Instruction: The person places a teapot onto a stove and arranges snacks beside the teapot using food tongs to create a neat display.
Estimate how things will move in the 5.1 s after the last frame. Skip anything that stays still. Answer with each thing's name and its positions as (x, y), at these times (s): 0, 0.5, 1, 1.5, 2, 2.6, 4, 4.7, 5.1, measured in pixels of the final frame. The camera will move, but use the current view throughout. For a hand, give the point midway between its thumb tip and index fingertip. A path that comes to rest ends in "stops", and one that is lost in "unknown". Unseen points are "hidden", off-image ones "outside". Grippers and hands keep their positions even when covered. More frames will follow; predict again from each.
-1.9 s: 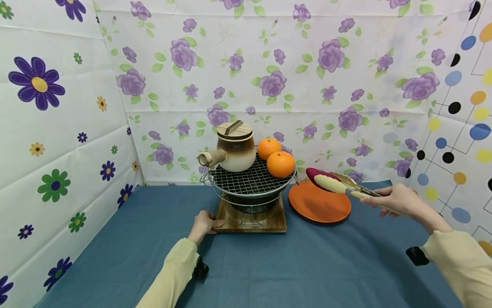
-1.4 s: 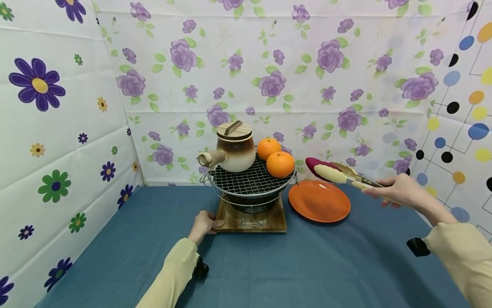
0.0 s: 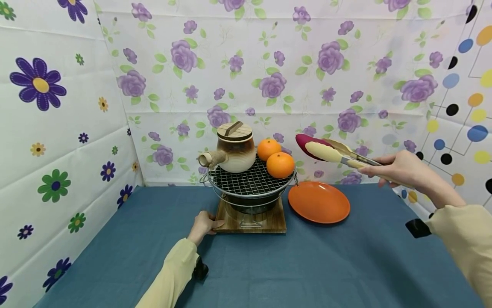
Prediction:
purple sweet potato: (313, 145) (301, 143) (280, 144) (261, 157) (251, 168) (245, 176) stops
cream-tipped metal food tongs: (355, 160) (343, 157) (323, 157) (305, 167) (294, 176) (287, 182) (284, 182) (286, 174) (289, 169)
right hand: (362, 165) (350, 162) (332, 162) (311, 171) (301, 177) (293, 182) (291, 182) (291, 178) (296, 171)

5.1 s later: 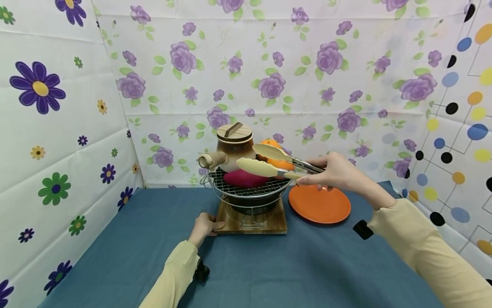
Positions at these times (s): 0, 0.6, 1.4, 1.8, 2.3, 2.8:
cream-tipped metal food tongs: (289, 169) (310, 159) (343, 151) (356, 152) (371, 160) (379, 169)
right hand: (296, 172) (315, 163) (346, 160) (359, 159) (373, 165) (381, 174)

